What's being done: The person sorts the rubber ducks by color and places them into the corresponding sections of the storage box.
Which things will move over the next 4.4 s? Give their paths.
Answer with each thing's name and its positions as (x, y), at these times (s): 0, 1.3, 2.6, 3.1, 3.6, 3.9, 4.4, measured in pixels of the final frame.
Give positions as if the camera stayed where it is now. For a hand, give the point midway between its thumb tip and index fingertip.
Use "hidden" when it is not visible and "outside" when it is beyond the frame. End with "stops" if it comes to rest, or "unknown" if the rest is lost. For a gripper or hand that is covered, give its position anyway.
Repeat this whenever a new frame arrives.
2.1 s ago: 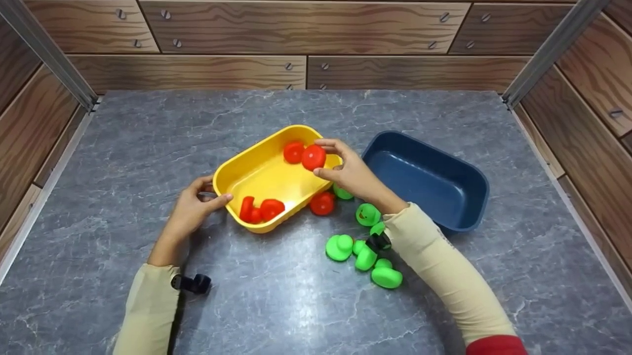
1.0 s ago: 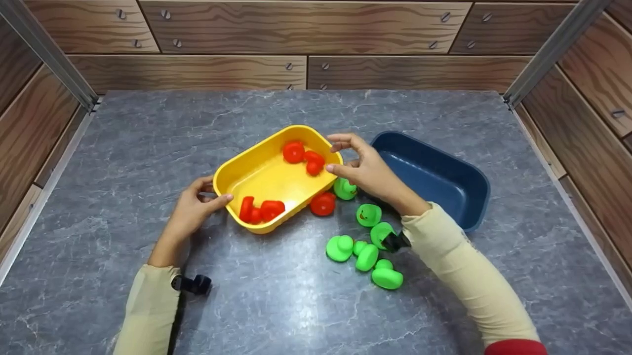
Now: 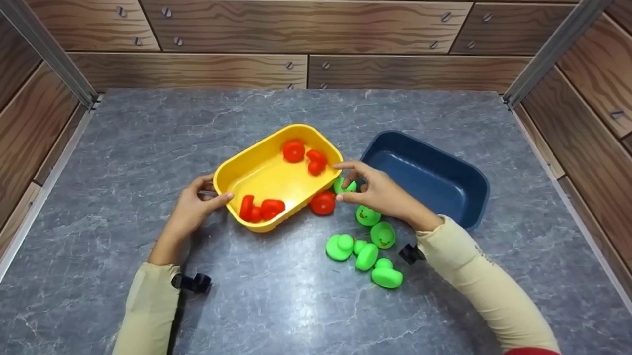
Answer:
red rubber duck: (323, 203) (323, 203) (325, 213) (326, 214) (324, 210) (321, 203) (320, 189)
right hand: (342, 187) (336, 207) (336, 214) (338, 215) (336, 212) (334, 205) (334, 191)

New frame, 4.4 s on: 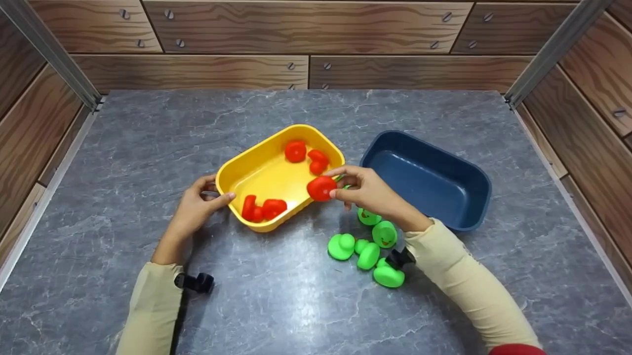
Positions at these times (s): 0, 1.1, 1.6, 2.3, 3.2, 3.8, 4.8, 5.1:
red rubber duck: (322, 188) (316, 161) (311, 160) (301, 161) (266, 167) stops
left hand: (240, 189) (239, 190) (239, 190) (240, 190) (239, 190) (237, 184) (255, 185) (263, 188)
right hand: (335, 190) (330, 165) (323, 164) (315, 166) (318, 165) (342, 161) (432, 149) (465, 150)

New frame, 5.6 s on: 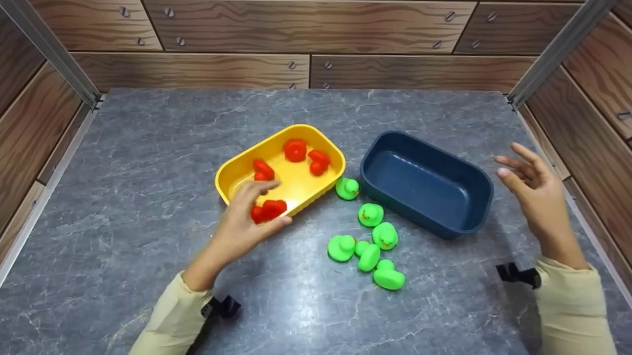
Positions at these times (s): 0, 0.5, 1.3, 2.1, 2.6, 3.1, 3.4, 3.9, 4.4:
left hand: (296, 205) (323, 213) (350, 230) (353, 243) (353, 248) (350, 254) stops
right hand: (508, 163) (504, 183) (496, 199) (490, 202) stops

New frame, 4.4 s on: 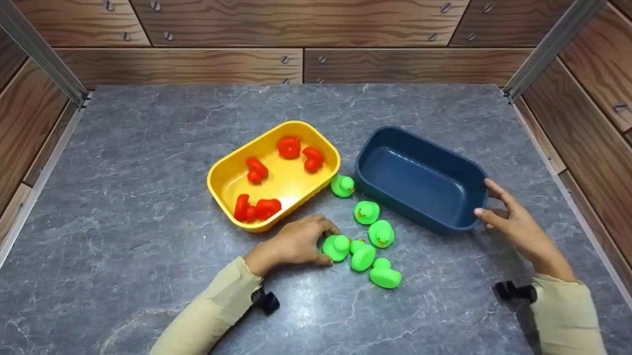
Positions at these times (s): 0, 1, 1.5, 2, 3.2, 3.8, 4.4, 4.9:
green rubber duck: (336, 248) (340, 228) (342, 219) (358, 211) (388, 181) (388, 169) (391, 165) (386, 150)
left hand: (344, 252) (348, 233) (351, 224) (366, 215) (395, 188) (394, 176) (396, 172) (393, 177)

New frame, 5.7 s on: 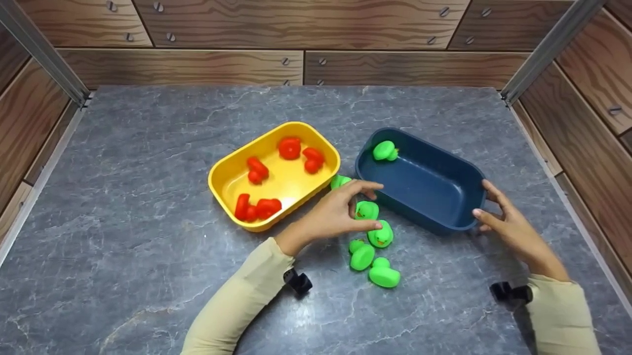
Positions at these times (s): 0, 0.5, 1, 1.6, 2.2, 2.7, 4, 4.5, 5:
green rubber duck: (361, 255) (361, 255) (361, 255) (361, 255) (361, 255) (362, 255) (364, 247) (369, 230) (377, 210)
left hand: (389, 210) (376, 236) (372, 249) (369, 256) (368, 259) (367, 259) (368, 248) (374, 233) (382, 214)

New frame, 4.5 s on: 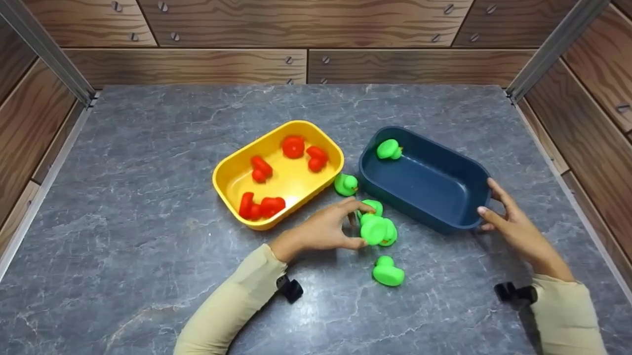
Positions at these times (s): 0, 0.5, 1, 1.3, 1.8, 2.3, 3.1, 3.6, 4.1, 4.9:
green rubber duck: (373, 229) (381, 209) (403, 187) (414, 179) (409, 170) (404, 166) (394, 164) (447, 183) stops
left hand: (378, 231) (386, 212) (408, 190) (416, 183) (411, 175) (405, 172) (395, 168) (395, 169) (394, 184) (384, 200)

